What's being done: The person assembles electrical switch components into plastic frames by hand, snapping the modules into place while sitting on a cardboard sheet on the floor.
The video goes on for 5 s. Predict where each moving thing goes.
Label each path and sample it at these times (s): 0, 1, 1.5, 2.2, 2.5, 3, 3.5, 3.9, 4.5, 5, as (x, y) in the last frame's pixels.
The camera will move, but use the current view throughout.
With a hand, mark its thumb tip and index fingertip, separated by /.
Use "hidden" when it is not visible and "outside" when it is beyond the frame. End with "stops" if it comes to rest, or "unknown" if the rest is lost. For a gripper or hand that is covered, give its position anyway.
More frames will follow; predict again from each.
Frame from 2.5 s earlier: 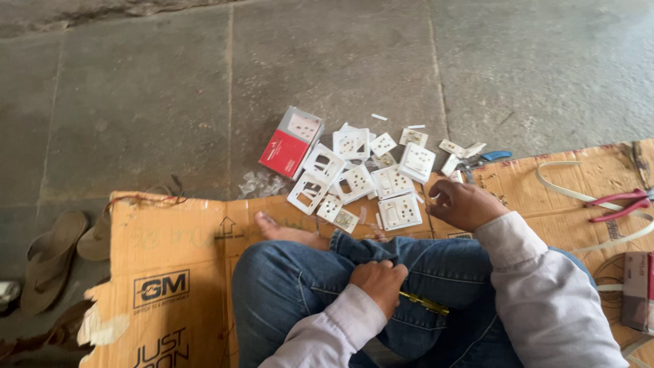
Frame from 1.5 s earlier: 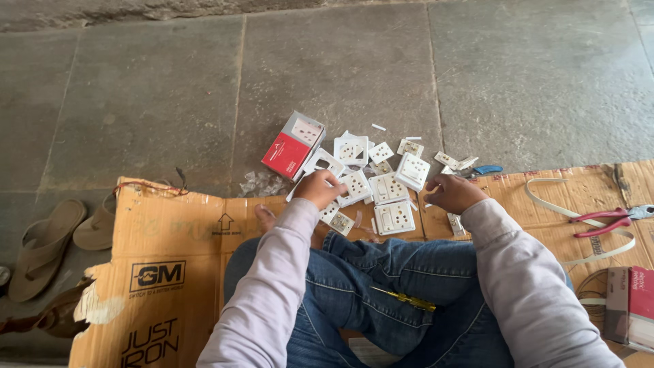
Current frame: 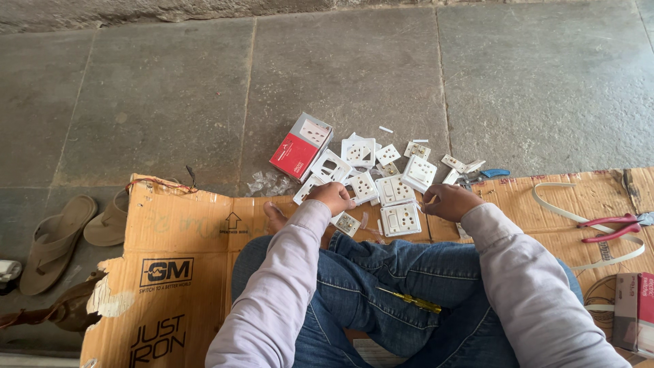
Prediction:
white switch plate with socket: (362, 188) (377, 183) (392, 186) (386, 187) (361, 168) (365, 168) (343, 176) (388, 203) (394, 203) (369, 197)
white switch module: hidden hidden (378, 190) (373, 191) (382, 188) (396, 184) (411, 179) (398, 205) (388, 194) (369, 184)
left hand: (355, 207)/(344, 204) (374, 209)/(368, 168) (374, 192)/(369, 175) (382, 182)/(380, 173) (361, 171)/(358, 159) (373, 184)/(362, 157) (337, 169)/(343, 164) (373, 185)/(394, 187) (393, 207)/(386, 184) (359, 184)/(365, 177)
right hand: (422, 209)/(428, 202) (412, 207)/(419, 198) (407, 190)/(401, 179) (396, 197)/(395, 175) (396, 186)/(391, 177) (368, 212)/(366, 213) (413, 187)/(424, 169) (396, 213)/(400, 190) (413, 202)/(410, 191) (486, 170)/(486, 170)

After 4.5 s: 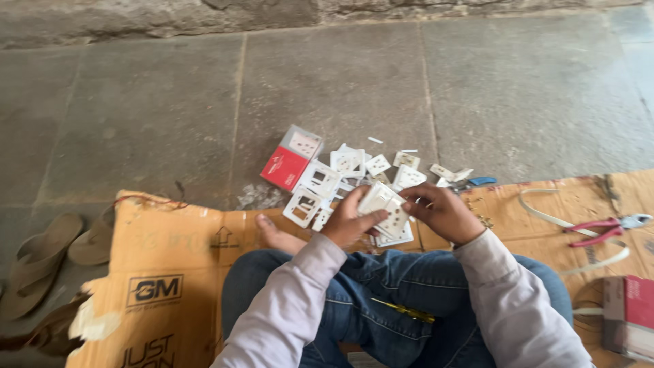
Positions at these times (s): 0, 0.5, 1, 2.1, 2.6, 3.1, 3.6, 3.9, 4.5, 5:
white switch plate with socket: (385, 209) (359, 203) (359, 208) (364, 208) (364, 205) (365, 204) (371, 208) (371, 209) (374, 210) (381, 213)
white switch module: (379, 199) (360, 190) (361, 195) (367, 195) (367, 193) (369, 191) (374, 195) (375, 195) (376, 198) (385, 200)
left hand: (385, 212)/(377, 189) (350, 190)/(356, 183) (352, 190)/(358, 183) (358, 190)/(362, 182) (359, 188)/(361, 177) (364, 188)/(365, 179) (372, 192)/(370, 182) (374, 193)/(369, 182) (374, 196)/(370, 187) (375, 195)/(381, 192)
right hand: (404, 206)/(401, 196) (474, 173)/(474, 173) (463, 199)/(465, 201) (466, 202)/(472, 199) (467, 213)/(469, 211) (442, 175)/(442, 173) (394, 201)/(389, 201) (390, 207)/(388, 206) (387, 207)/(388, 204) (397, 197)/(396, 199)

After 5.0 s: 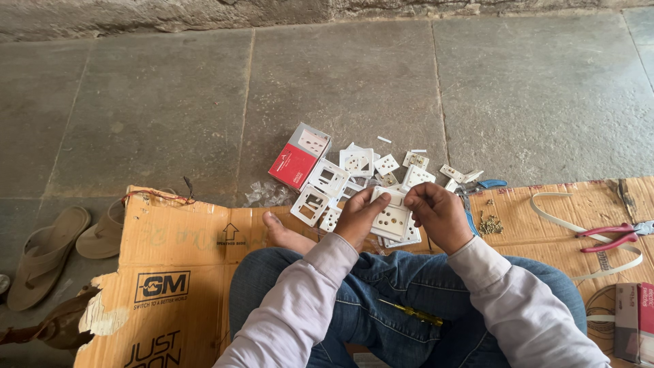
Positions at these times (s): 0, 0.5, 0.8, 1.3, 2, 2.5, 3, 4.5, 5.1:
white switch plate with socket: (391, 214) (393, 212) (397, 215) (395, 228) (393, 232) (395, 210) (401, 207) (370, 200) (372, 200)
white switch module: (395, 200) (399, 201) (391, 202) (390, 214) (388, 219) (400, 201) (407, 198) (378, 190) (380, 191)
left hand: (387, 195)/(392, 193) (390, 196)/(393, 191) (405, 213)/(398, 192) (404, 229)/(402, 200) (401, 233)/(402, 204) (407, 235)/(393, 180) (409, 232)/(413, 201) (359, 191)/(366, 181) (362, 192)/(369, 183)
right hand: (408, 198)/(407, 200) (423, 188)/(420, 186) (408, 202)/(405, 198) (401, 216)/(402, 203) (405, 205)/(403, 204) (412, 197)/(401, 196) (420, 190)/(406, 191) (501, 218)/(498, 212) (493, 221)/(485, 216)

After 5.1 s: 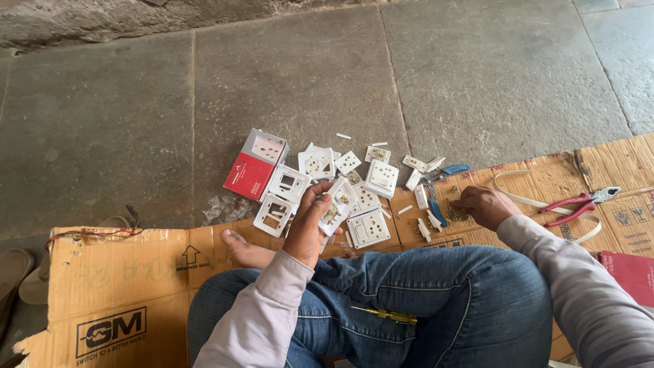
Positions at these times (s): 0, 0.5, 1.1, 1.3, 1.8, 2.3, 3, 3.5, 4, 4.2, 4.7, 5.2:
white switch plate with socket: (336, 205) (337, 205) (335, 203) (335, 205) (333, 205) (330, 205) (343, 209) (346, 209) (346, 211) (353, 216) (358, 217) (359, 218)
left hand: (324, 199)/(332, 187) (322, 198)/(331, 186) (315, 194)/(329, 182) (313, 195)/(330, 183) (310, 195)/(323, 186) (306, 194)/(324, 181) (324, 201)/(334, 189) (329, 200)/(338, 188) (324, 197)/(341, 189) (337, 201)/(348, 194) (343, 205)/(352, 199) (344, 205)/(354, 200)
right hand: (461, 208)/(453, 203) (458, 205)/(461, 203) (473, 196)/(475, 199) (473, 189)/(474, 187) (464, 204)/(461, 205) (457, 196)/(463, 197) (361, 204)/(360, 200) (363, 207)/(363, 202) (363, 205)/(363, 201) (362, 202)/(361, 197) (359, 203)/(362, 196) (361, 203)/(367, 198)

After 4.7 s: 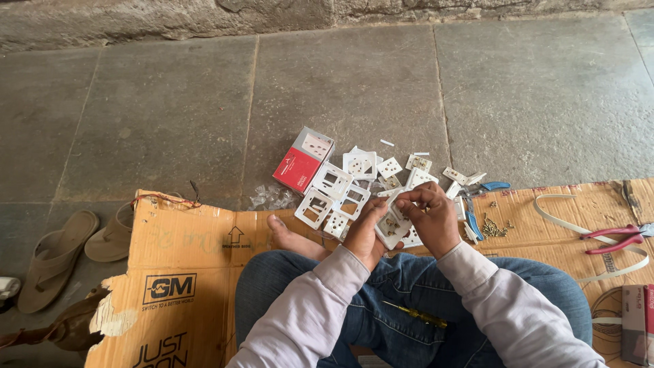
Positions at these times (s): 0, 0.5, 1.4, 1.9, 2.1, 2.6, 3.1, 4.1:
white switch plate with socket: (394, 218) (396, 219) (394, 217) (394, 218) (394, 218) (385, 208) stops
left hand: (381, 204)/(390, 201) (382, 204)/(392, 201) (378, 202)/(387, 199) (378, 202)/(387, 199) (378, 203)/(387, 200) (364, 194)/(383, 191) stops
right hand: (398, 204)/(400, 198) (399, 205)/(405, 201) (416, 204)/(399, 196) (412, 205)/(393, 200) (413, 205)/(393, 200) (408, 217)/(402, 205) stops

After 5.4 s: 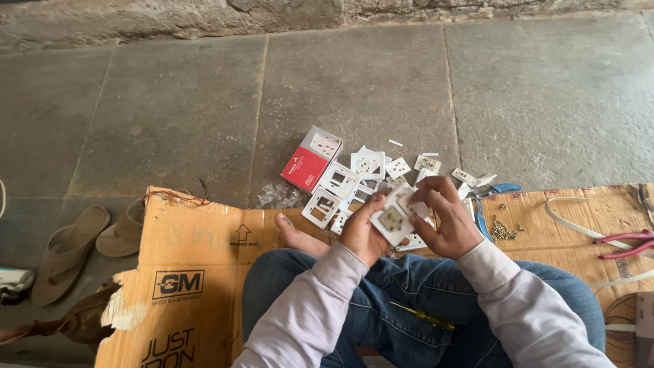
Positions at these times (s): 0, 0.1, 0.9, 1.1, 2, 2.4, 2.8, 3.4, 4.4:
white switch plate with socket: (399, 214) (396, 213) (375, 193) (389, 202) (410, 205) stops
white switch module: (408, 203) (407, 206) (400, 197) (399, 196) (421, 199) (421, 199) (421, 199) (421, 199) hidden
empty white plastic frame: (339, 180) (339, 180) (339, 180) (339, 180) (333, 177) (340, 166) (372, 205) (339, 190) (341, 184)
white socket module: (341, 222) (341, 222) (341, 222) (341, 222) (341, 222) (341, 222) (341, 222) (341, 222) (381, 208)
left hand: (377, 196)/(394, 190) (372, 194)/(389, 189) (383, 201)/(375, 173) (399, 223)/(389, 174) (340, 199)/(337, 185) (341, 170)/(331, 164) (361, 196)/(363, 188) (312, 169)/(327, 172) (325, 176)/(332, 168)
right hand: (408, 219)/(410, 198) (407, 224)/(405, 193) (447, 176)/(441, 173) (438, 183)/(424, 182) (513, 165)/(518, 158) (492, 211)/(503, 207) (486, 202)/(493, 206) (478, 173)/(470, 176) (388, 200)/(385, 201)

